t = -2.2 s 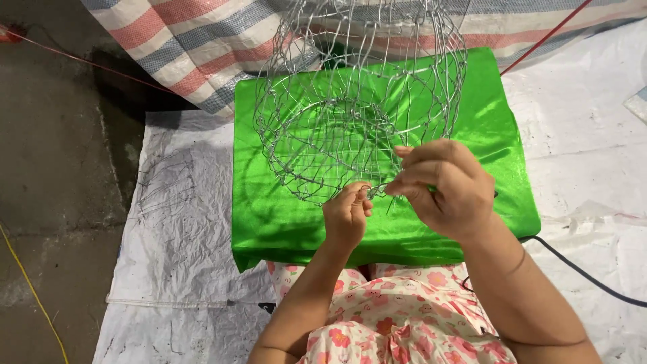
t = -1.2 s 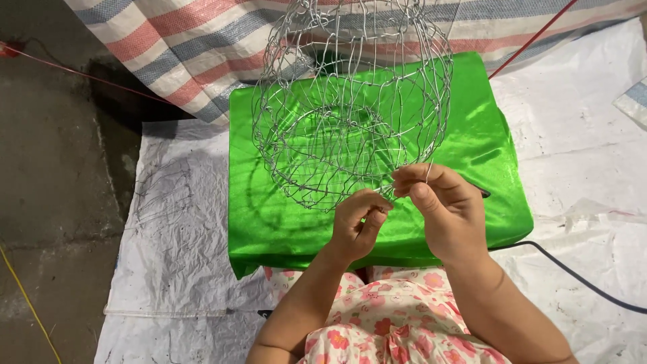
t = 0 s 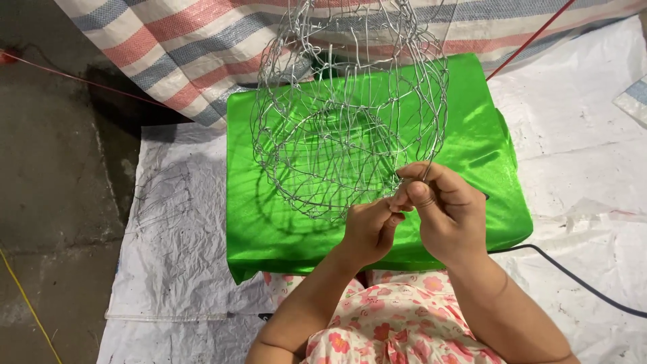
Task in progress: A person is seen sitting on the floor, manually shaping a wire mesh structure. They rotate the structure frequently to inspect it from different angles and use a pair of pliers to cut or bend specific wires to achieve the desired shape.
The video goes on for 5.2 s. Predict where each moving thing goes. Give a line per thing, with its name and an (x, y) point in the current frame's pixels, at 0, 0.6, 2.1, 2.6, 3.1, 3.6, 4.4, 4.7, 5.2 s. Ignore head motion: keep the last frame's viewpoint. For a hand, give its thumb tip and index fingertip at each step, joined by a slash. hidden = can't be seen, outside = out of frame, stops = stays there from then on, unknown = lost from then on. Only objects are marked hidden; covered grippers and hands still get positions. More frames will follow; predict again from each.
wire mesh basket: (349, 109) (336, 120) stops
red and black pliers: (430, 187) (430, 187) (359, 283) (355, 285) (361, 283) (365, 282) (368, 281) (388, 268) (382, 290)
thin piece of wire: (433, 154) (417, 171) (322, 242) (318, 241) (322, 242) (329, 236) (334, 239) (335, 242) (338, 247)
left hand: (395, 212)/(410, 205) (379, 210)/(391, 211) (320, 258)/(321, 252) (315, 257)/(317, 253) (309, 253)/(315, 246) (325, 240)/(338, 231) (337, 239)/(344, 231) (344, 234)/(347, 228) (350, 244)/(359, 230)
right hand: (411, 180)/(401, 171) (440, 170)/(456, 135) (372, 295)/(361, 294) (360, 296)/(357, 301) (366, 294)/(363, 302) (372, 299)/(366, 302) (380, 301)/(376, 300) (402, 294)/(394, 289) (409, 313)/(381, 304)

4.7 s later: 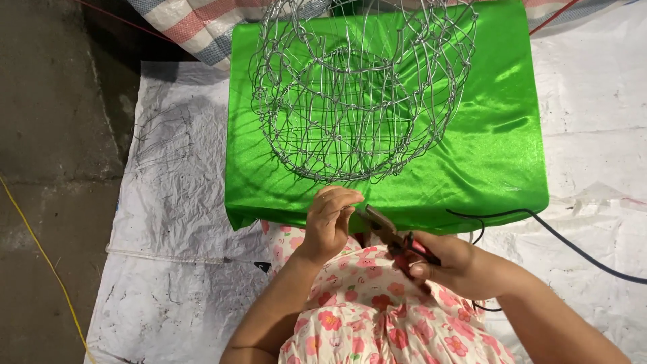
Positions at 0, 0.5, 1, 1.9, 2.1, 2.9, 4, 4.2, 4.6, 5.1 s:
red and black pliers: (401, 244) (395, 267) (396, 265) (401, 279) (402, 283) (464, 209) (462, 144) (460, 145) (499, 160) (499, 160)
thin piece of wire: (345, 211) (349, 217) (347, 212) (353, 213) (354, 212) (361, 179) (382, 160) (385, 161) (384, 170) (385, 174)
left hand: (356, 203)/(360, 197) (362, 215)/(374, 201) (372, 217)/(380, 201) (375, 216)/(385, 201) (374, 216)/(385, 200) (370, 197)/(375, 182) (397, 161)/(396, 164) (402, 161)/(401, 166) (401, 164)/(398, 165) (408, 154)/(400, 155)
right hand: (411, 271)/(402, 265) (419, 292)/(389, 279) (421, 281)/(383, 274) (419, 294)/(379, 273) (413, 295)/(375, 274) (455, 225)/(432, 199) (442, 165)/(465, 138) (443, 164)/(462, 138) (379, 193)/(381, 181) (369, 182)/(368, 190)

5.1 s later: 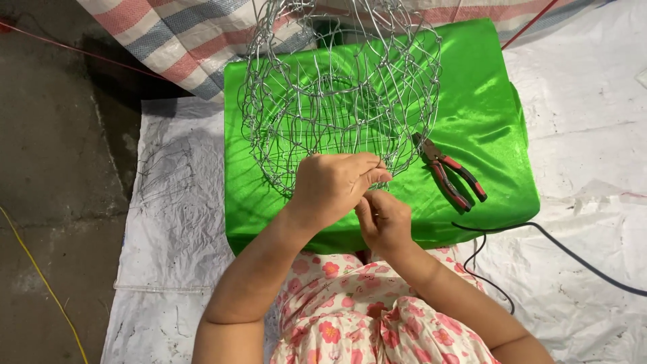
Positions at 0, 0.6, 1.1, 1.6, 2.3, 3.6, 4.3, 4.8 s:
thin piece of wire: (370, 188) (361, 187) (369, 172) (367, 169) (370, 167) hidden hidden hidden
left hand: (386, 168)/(379, 170) (385, 152)/(369, 144) (395, 141)/(363, 134) (384, 128)/(358, 137) (384, 127)/(361, 137) (369, 109)/(362, 123) (334, 226)/(326, 215) (348, 204)/(348, 203)
right hand: (357, 196)/(358, 204) (360, 195)/(365, 192) (360, 175)/(373, 167) (364, 172)/(373, 170) (372, 174)/(371, 172) (372, 139)/(374, 118) (356, 146)/(357, 125) (380, 137)/(372, 131)

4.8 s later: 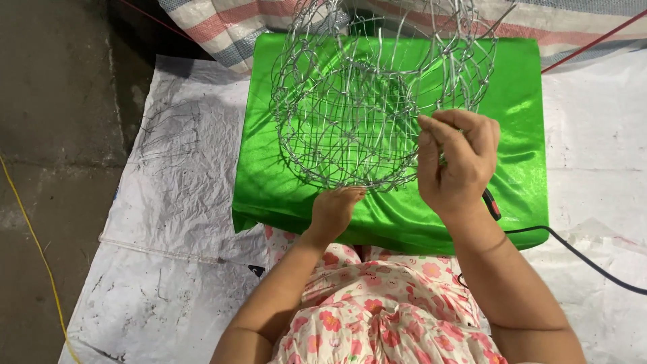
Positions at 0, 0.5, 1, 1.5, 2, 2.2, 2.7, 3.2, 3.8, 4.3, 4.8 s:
wire mesh basket: (379, 85) (392, 79) (395, 76) (392, 76) (384, 75) (382, 78) (370, 95) stops
left hand: (361, 194)/(363, 193) (381, 188)/(385, 181) (377, 185)/(385, 177) (394, 187)/(380, 205) (386, 187)/(378, 203) (386, 192)/(381, 201) (373, 210)/(353, 206) (392, 195)/(386, 196) (388, 194)/(391, 192) (388, 194)/(400, 186) (391, 181)/(405, 176)
right hand: (425, 127)/(417, 119) (492, 92)/(485, 91) (468, 115)/(475, 92) (449, 90)/(462, 71) (444, 97)/(455, 89) (424, 112)/(441, 93) (392, 150)/(406, 129) (395, 140)/(410, 137) (397, 136)/(411, 136) (399, 141)/(407, 139) (408, 132)/(409, 141)

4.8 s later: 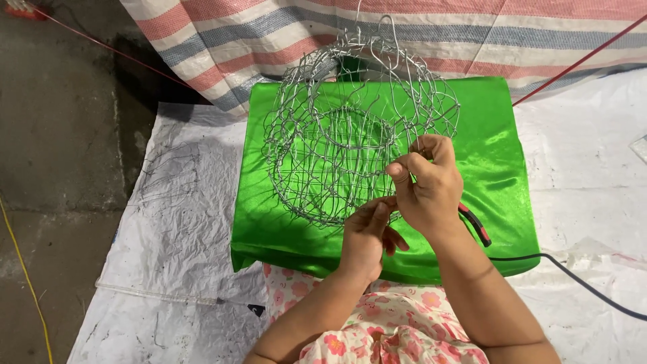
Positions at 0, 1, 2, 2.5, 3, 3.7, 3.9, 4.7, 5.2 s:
left hand: (381, 206)/(394, 202) (365, 240)/(364, 222) (396, 173)/(369, 170) (397, 166)/(372, 168) (398, 169)/(368, 171) (393, 169)/(370, 167) (391, 169)/(370, 166) (394, 169)/(367, 172) (398, 173)/(367, 175)
right hand: (391, 163)/(394, 171) (393, 171)/(395, 171) (397, 163)/(399, 165) (397, 161)/(396, 162) (401, 163)/(393, 156) (405, 174)/(388, 156) (408, 175)/(388, 155) (396, 181)/(383, 159) (407, 183)/(384, 162)

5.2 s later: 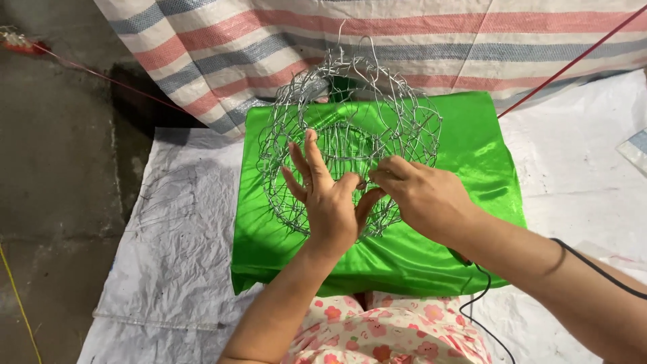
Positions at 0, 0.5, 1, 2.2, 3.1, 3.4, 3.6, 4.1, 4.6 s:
wire mesh basket: (349, 147) (347, 141) (349, 141) (344, 141) (339, 131) (342, 129) (340, 125) (346, 135) (343, 154)
left hand: (387, 183)/(358, 187) (385, 184)/(357, 182) (382, 184)/(357, 185) (356, 230)/(302, 199) (235, 212)/(254, 194) (245, 219)/(260, 195) (249, 221)/(261, 196) (254, 212)/(262, 205) (249, 202)/(249, 188)
right hand: (397, 192)/(374, 173) (384, 187)/(375, 170) (385, 186)/(384, 187) (415, 159)/(415, 157) (433, 125)/(440, 114) (435, 139)/(435, 125) (440, 138)/(441, 126) (446, 150)/(438, 156) (432, 156)/(426, 160)

